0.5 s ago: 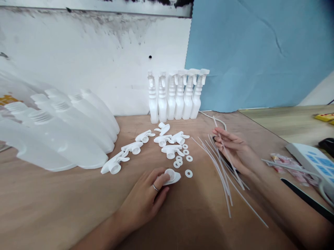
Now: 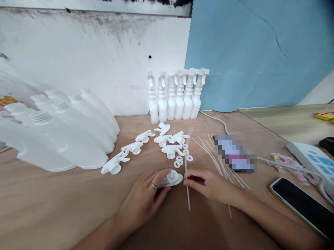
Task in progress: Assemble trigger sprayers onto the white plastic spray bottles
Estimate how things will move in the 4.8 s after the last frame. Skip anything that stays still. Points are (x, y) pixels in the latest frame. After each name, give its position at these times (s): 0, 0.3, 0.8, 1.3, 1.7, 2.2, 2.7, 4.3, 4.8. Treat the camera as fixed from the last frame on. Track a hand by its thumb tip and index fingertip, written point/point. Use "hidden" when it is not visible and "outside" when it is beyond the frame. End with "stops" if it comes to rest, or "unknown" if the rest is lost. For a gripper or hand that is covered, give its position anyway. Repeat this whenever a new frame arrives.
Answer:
white trigger sprayer head: (172, 178) (172, 178) (172, 178) (171, 180) (171, 180) (172, 181) (171, 181) (229, 149) (229, 139)
thin translucent dip tube: (187, 174) (213, 150) (223, 136) (225, 160) (225, 150) (220, 138) (204, 131) (193, 133) (197, 138)
right hand: (185, 180)/(186, 184) (193, 170)/(189, 172) (177, 166)/(176, 167) (173, 172)/(172, 176) (174, 175)/(174, 178) (176, 174)/(175, 177) (173, 172)/(175, 178) (225, 156)/(226, 144) (228, 142)/(223, 138)

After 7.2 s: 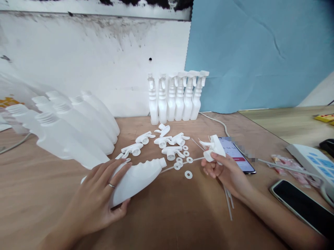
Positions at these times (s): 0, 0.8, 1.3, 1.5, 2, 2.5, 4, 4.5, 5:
white trigger sprayer head: (214, 148) (231, 142) (234, 142) (233, 142) (211, 151) (194, 161) (191, 168) stops
thin translucent dip tube: (183, 164) (194, 147) (196, 146) (195, 145) (187, 162) hidden hidden hidden hidden
white plastic spray bottle: (129, 182) (129, 181) (129, 181) (128, 180) (135, 185) (152, 182) (147, 187) stops
left hand: (125, 193)/(132, 164) (124, 193)/(130, 164) (124, 193)/(130, 163) (124, 192)/(130, 163) (129, 197)/(138, 169) (149, 195)/(153, 167) (146, 197)/(149, 171) stops
right hand: (211, 153)/(208, 157) (231, 143)/(231, 148) (234, 142)/(235, 148) (233, 143)/(234, 148) (207, 155)/(205, 158) (186, 169)/(186, 164) (181, 182)/(182, 171) (181, 181)/(184, 175) (181, 185)/(181, 168)

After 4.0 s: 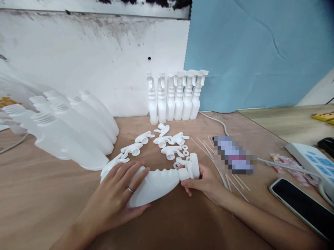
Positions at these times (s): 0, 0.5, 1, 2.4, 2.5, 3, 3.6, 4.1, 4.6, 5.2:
white trigger sprayer head: (190, 167) (191, 170) (191, 169) hidden hidden (191, 178) (198, 147) (117, 53) (129, 80) (136, 78)
white plastic spray bottle: (146, 187) (147, 188) (147, 187) (133, 187) (133, 187) (130, 192) (153, 176) (133, 103) (136, 110) (142, 108)
left hand: (146, 196)/(148, 171) (145, 197)/(149, 171) (146, 197)/(149, 171) (172, 187)/(175, 159) (172, 187)/(177, 159) (172, 189)/(175, 171) (164, 172)/(154, 154) (136, 107)/(127, 101) (141, 110)/(133, 106) (147, 108)/(140, 105)

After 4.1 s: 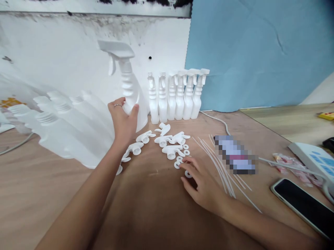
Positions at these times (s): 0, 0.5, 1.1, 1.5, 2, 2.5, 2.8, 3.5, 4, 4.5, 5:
white trigger sprayer head: (118, 53) (130, 80) (137, 78) stops
white plastic spray bottle: (134, 103) (137, 109) (143, 107) stops
white trigger sprayer head: (135, 148) (135, 148) (135, 148) (135, 148) (133, 147) (141, 152) (145, 160) (170, 186) (167, 189) (172, 185) (172, 185)
small white ring washer: (177, 165) (177, 165) (177, 165) (178, 169) (180, 172) (182, 172) (182, 172) (183, 172) (171, 187) hidden hidden
left hand: (137, 107)/(128, 101) (142, 109)/(135, 105) (148, 108)/(141, 104) (161, 138)/(159, 126) (149, 160)/(153, 148) (146, 167)/(150, 156) (148, 170)/(153, 161) (168, 198)/(177, 181) (172, 196)/(176, 182) (169, 194)/(175, 183) (168, 192)/(174, 188)
right hand: (186, 177)/(179, 169) (184, 178)/(178, 171) (184, 178)/(176, 168) (184, 176)/(178, 174) (184, 174)/(178, 171) (186, 174)/(179, 171) (186, 173)/(179, 171) (188, 173)/(182, 172) (182, 194)/(169, 189) (179, 193)/(172, 186) (179, 189)/(172, 184)

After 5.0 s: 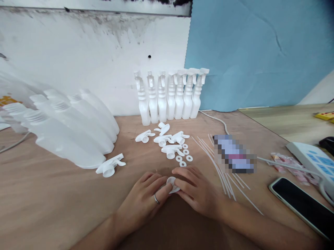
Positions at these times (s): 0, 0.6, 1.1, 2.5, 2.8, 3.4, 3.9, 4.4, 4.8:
thin translucent dip tube: hidden hidden hidden (239, 162) (275, 179) (212, 136) (253, 172) (244, 201) (236, 206)
left hand: (167, 192)/(174, 188) (169, 195)/(177, 186) (167, 191)/(172, 181) (166, 188)/(172, 176) stops
right hand: (178, 188)/(171, 184) (178, 191)/(168, 183) (207, 151)/(212, 146) (215, 144)/(212, 143) (233, 135)/(230, 128) (194, 172)/(191, 174) (188, 172)/(182, 174) (178, 183)/(170, 185) (179, 182)/(173, 182)

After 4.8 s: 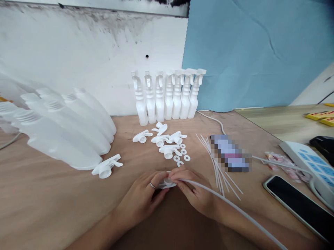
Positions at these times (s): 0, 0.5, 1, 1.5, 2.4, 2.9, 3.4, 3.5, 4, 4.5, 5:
white trigger sprayer head: (167, 182) (167, 182) (167, 182) (168, 182) (165, 181) (218, 169) (234, 156) (233, 155) (242, 139) (234, 140) (217, 151)
thin translucent dip tube: (232, 204) (238, 204) (246, 196) (250, 188) (141, 137) (197, 135) (202, 131) (201, 131) (198, 147) (194, 152) (176, 169)
white plastic spray bottle: (62, 143) (62, 143) (62, 143) (62, 143) (62, 143) (62, 143) (65, 141) (62, 141) (97, 170) (73, 188) (83, 190)
left hand: (166, 189)/(171, 177) (166, 190)/(169, 173) (165, 189)/(169, 174) (166, 189)/(170, 173) (160, 188)/(161, 174) (111, 163)/(90, 147) (90, 152)/(48, 139) (89, 152)/(42, 140) (114, 172)/(92, 162) (126, 179)/(138, 167) (141, 186)/(145, 179)
right hand: (177, 181)/(171, 182) (176, 180)/(170, 183) (176, 180)/(171, 180) (177, 178)/(171, 181) (177, 193)/(161, 187) (208, 169)/(209, 154) (219, 159)/(222, 145) (219, 160)/(223, 145) (242, 137)/(228, 140) (235, 139)/(222, 141) (216, 153)/(203, 155)

